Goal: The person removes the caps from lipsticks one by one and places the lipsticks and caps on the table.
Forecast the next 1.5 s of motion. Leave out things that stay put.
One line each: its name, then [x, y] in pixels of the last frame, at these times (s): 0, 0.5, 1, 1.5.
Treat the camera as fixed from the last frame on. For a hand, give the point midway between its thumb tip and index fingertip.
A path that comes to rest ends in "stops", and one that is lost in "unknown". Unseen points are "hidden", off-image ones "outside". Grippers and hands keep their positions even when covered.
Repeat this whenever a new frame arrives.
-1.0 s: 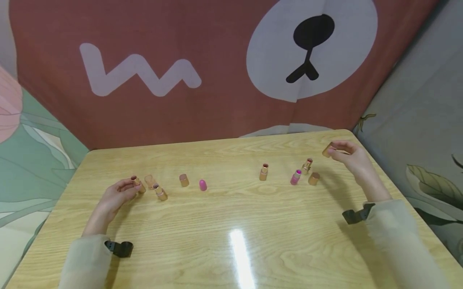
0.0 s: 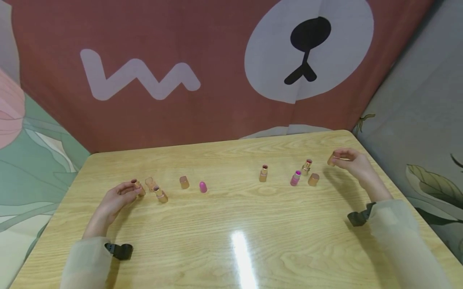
translucent amber lipstick cap: [332, 160] [333, 162] [333, 167] [335, 169]
right hand: [333, 156] [335, 160] [335, 163] [335, 165]

